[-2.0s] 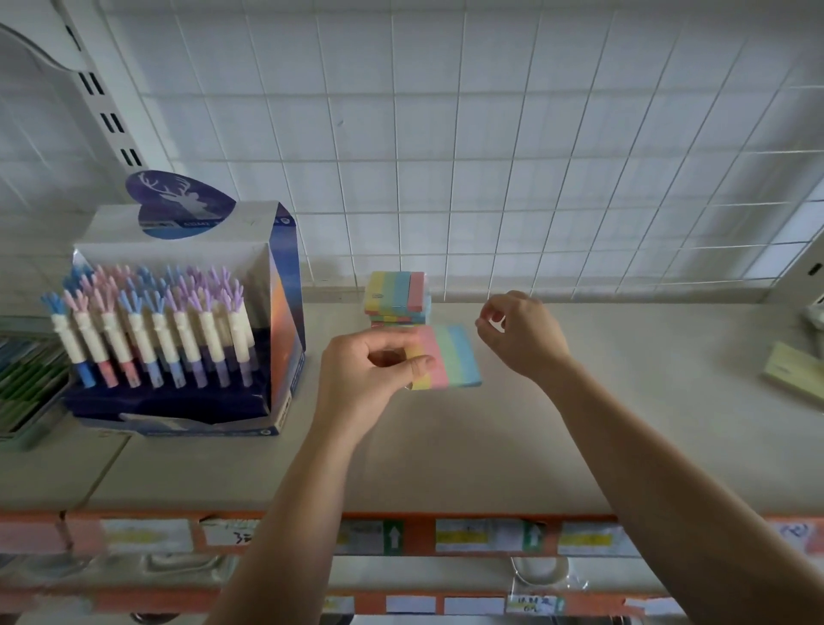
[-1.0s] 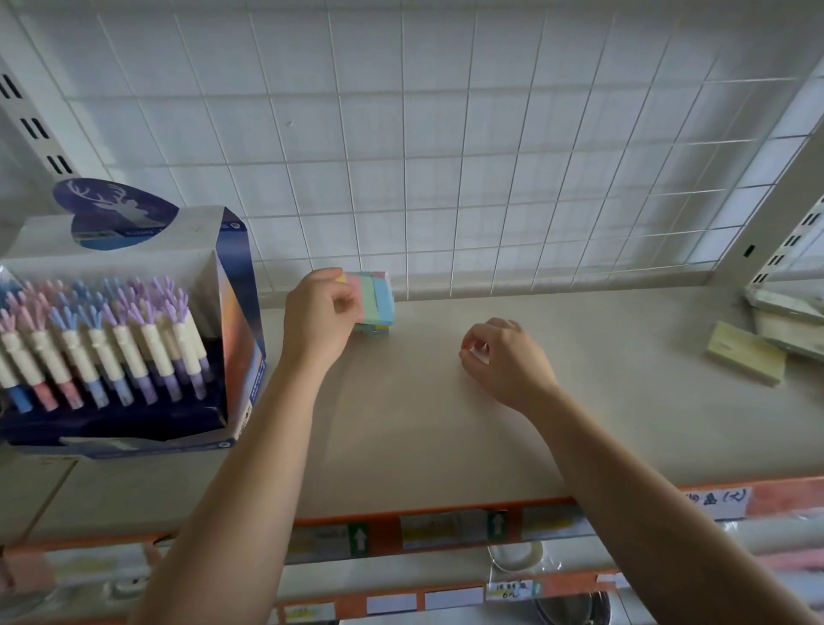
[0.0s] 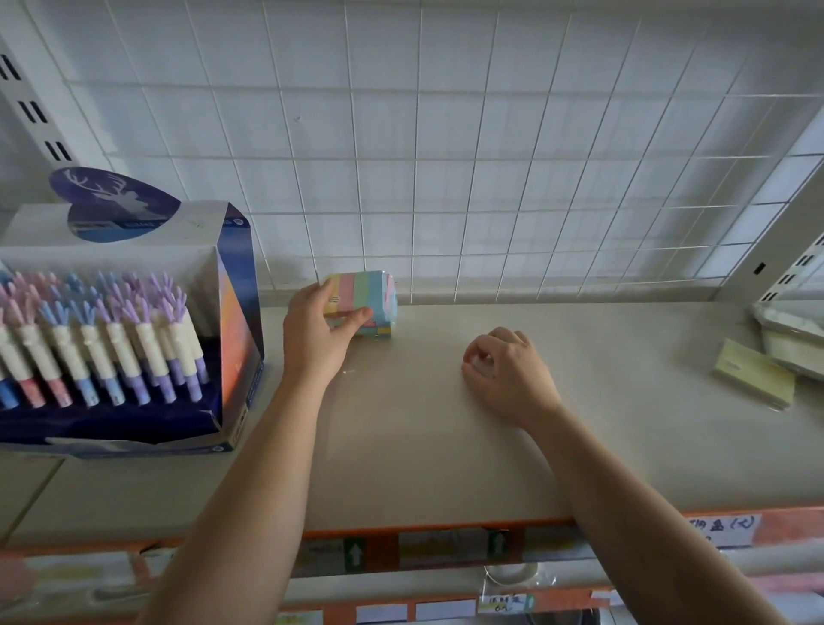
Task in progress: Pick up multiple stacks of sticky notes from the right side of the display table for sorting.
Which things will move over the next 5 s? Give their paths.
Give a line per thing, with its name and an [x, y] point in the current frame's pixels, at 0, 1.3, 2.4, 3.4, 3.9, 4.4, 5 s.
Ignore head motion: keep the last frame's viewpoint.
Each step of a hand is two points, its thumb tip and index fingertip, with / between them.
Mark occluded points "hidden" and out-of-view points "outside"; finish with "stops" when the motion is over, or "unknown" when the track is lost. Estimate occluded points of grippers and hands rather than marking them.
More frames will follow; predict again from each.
left hand: [366, 309]/[337, 280] [354, 299]/[336, 286] [513, 294]/[498, 268] [788, 382]/[759, 339] [784, 393]/[731, 346] [785, 377]/[770, 341] [778, 366]/[762, 338]
right hand: [469, 363]/[467, 362] [468, 364]/[466, 364] [586, 358]/[584, 351] outside outside [803, 321]/[785, 310] [783, 342]/[797, 309]

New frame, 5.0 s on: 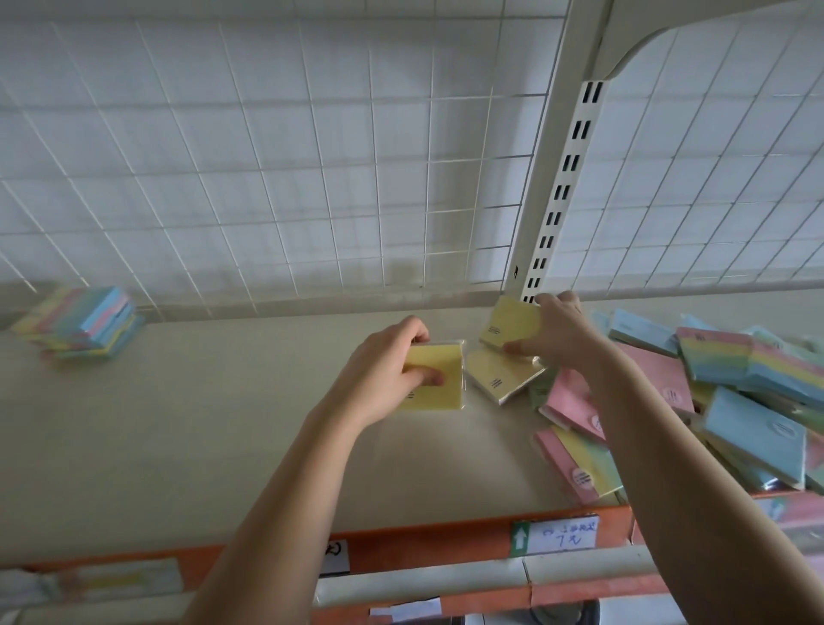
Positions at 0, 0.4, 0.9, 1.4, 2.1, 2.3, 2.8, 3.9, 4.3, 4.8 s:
yellow sticky note pad: [430, 376] [404, 364] [289, 364] [173, 372] [113, 394] [116, 395] [119, 396] [204, 342] [222, 331] [218, 329]
yellow sticky note pad: [514, 325] [475, 326] [345, 339] [211, 338] [180, 344] [179, 347] [180, 334] [189, 346] stops
left hand: [444, 377]/[424, 350] [405, 356]/[401, 341] [275, 354]/[275, 337] [142, 362]/[144, 346] [68, 384]/[72, 368] [71, 386]/[73, 368] [62, 398]/[62, 378] [162, 330]/[171, 308] [174, 329]/[184, 314] [180, 352]/[184, 336]
right hand: [502, 349]/[535, 313] [478, 336]/[479, 303] [351, 340]/[350, 318] [230, 345]/[218, 316] [196, 349]/[200, 326] [195, 344]/[200, 342] [182, 356]/[207, 330] [243, 361]/[260, 323] [248, 362]/[261, 337] [250, 361]/[261, 338]

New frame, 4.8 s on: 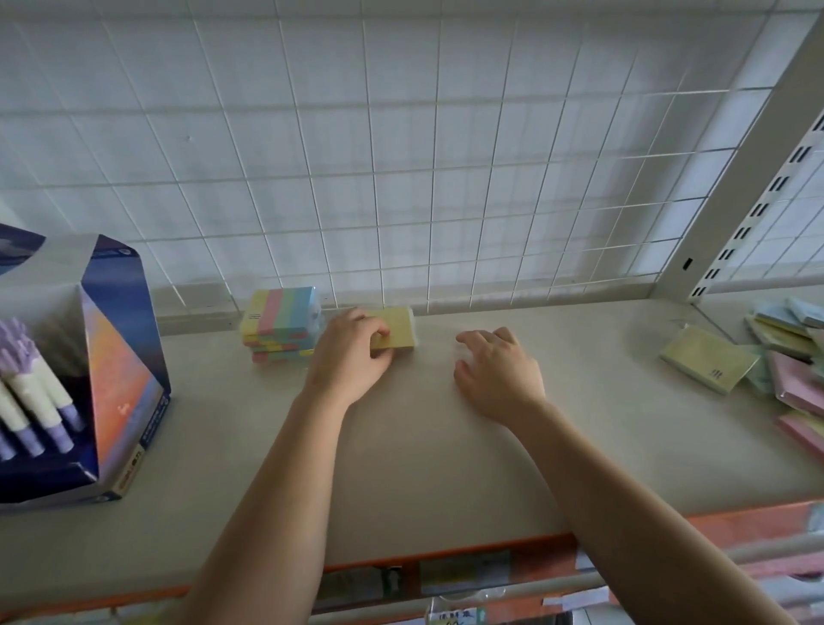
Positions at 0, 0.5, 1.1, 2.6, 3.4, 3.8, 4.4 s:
yellow sticky note pad: [388, 327] [389, 322] [361, 322] stops
pale yellow sticky note pad: [709, 357] [709, 357] [709, 357] [692, 351] outside outside [788, 328]
pink sticky note pad: [798, 383] [798, 383] [798, 383] hidden [787, 389] [790, 391] [740, 388]
left hand: [389, 350]/[386, 334] [388, 343]/[382, 325] [456, 327]/[454, 309] [684, 357]/[679, 342] outside/[782, 372] outside/[791, 363] [771, 395]/[753, 361]
right hand: [463, 357]/[460, 334] [463, 356]/[463, 352] [495, 371]/[489, 367] [725, 360]/[742, 305] outside outside outside

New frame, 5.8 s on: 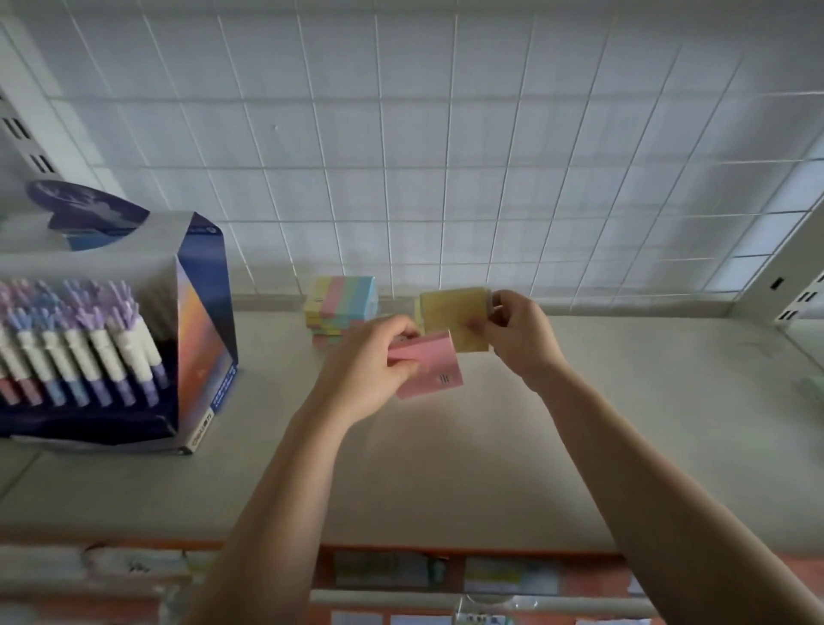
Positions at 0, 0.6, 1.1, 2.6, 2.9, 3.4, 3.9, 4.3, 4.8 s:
pale yellow sticky note pad: [456, 318] [446, 319] [445, 318] [433, 314] stops
pink sticky note pad: [427, 365] [415, 364] [416, 366] [542, 354] [537, 353] [540, 354] [533, 325] [534, 320] [525, 321]
left hand: [422, 367]/[419, 348] [412, 365]/[407, 344] [415, 370]/[409, 349] [547, 333]/[566, 302] [546, 331]/[559, 309] [555, 377]/[546, 358] [533, 336]/[538, 333] [529, 331]/[536, 323] [653, 337]/[644, 314]
right hand: [471, 325]/[479, 320] [456, 316]/[477, 312] [445, 341]/[461, 312] [610, 367]/[605, 362] [611, 369]/[609, 367] [612, 369]/[608, 367] [614, 368]/[608, 367] [613, 368]/[610, 367] [687, 349]/[679, 339]

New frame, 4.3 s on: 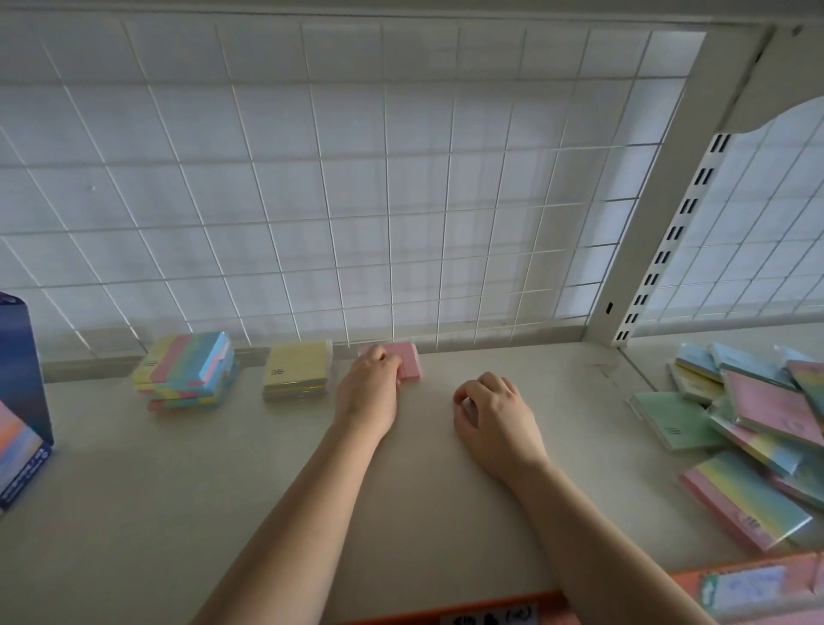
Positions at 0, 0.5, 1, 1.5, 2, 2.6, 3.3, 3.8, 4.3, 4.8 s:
pink sticky note pad: [774, 408] [774, 408] [774, 408] [733, 402] [734, 404] [822, 391] [821, 394] [663, 370] [491, 375] [397, 357]
rainbow striped sticky note pad: [757, 441] [757, 441] [757, 441] [757, 441] [757, 441] [767, 434] [769, 435] [609, 401] [424, 404] [323, 420]
left hand: [384, 374]/[395, 364] [485, 372]/[481, 349] [634, 393]/[626, 370] [706, 395]/[697, 371] [702, 398]/[691, 374] [766, 415]/[739, 393] [772, 442]/[770, 395] [595, 402]/[606, 368] [414, 401]/[412, 377] [316, 418]/[301, 404]
right hand: [459, 405]/[458, 403] [515, 381]/[511, 371] [707, 381]/[687, 370] [759, 412]/[778, 410] [758, 415]/[771, 379] outside outside [690, 371]/[698, 353] [504, 368]/[508, 361] [409, 355]/[411, 345]

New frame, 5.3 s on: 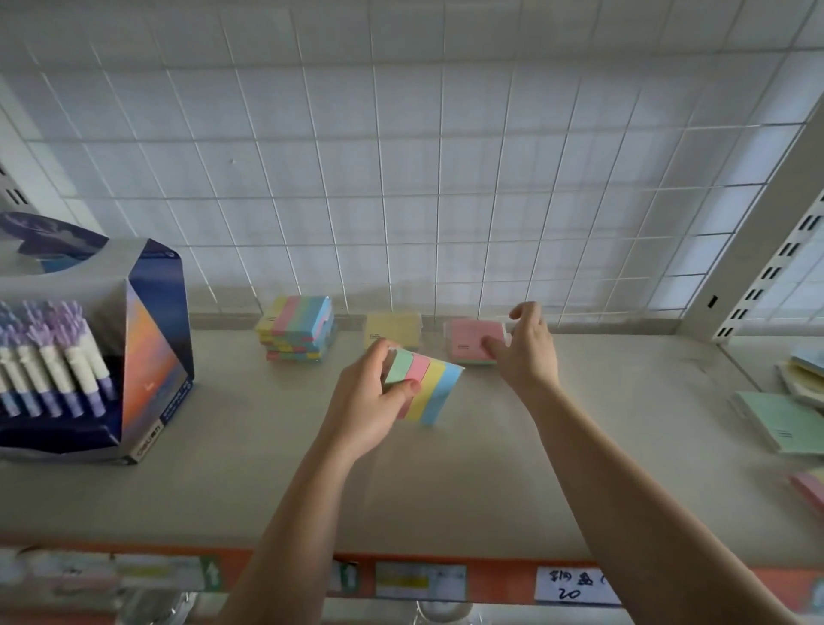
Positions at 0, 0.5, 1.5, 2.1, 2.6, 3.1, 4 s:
rainbow striped sticky note pad: [422, 385] [419, 387] [329, 320] [288, 312] [286, 321] [283, 313] [283, 311]
left hand: [414, 380]/[407, 363] [410, 381]/[402, 363] [317, 308]/[311, 311] [277, 298]/[275, 297] [297, 324]/[286, 318] [292, 326]/[277, 310] [377, 340]/[378, 314]
right hand: [488, 342]/[510, 325] [477, 356]/[492, 335] [447, 383]/[461, 365] [380, 398]/[395, 380] [380, 399]/[393, 390] [381, 398]/[392, 393] [451, 381]/[457, 368]

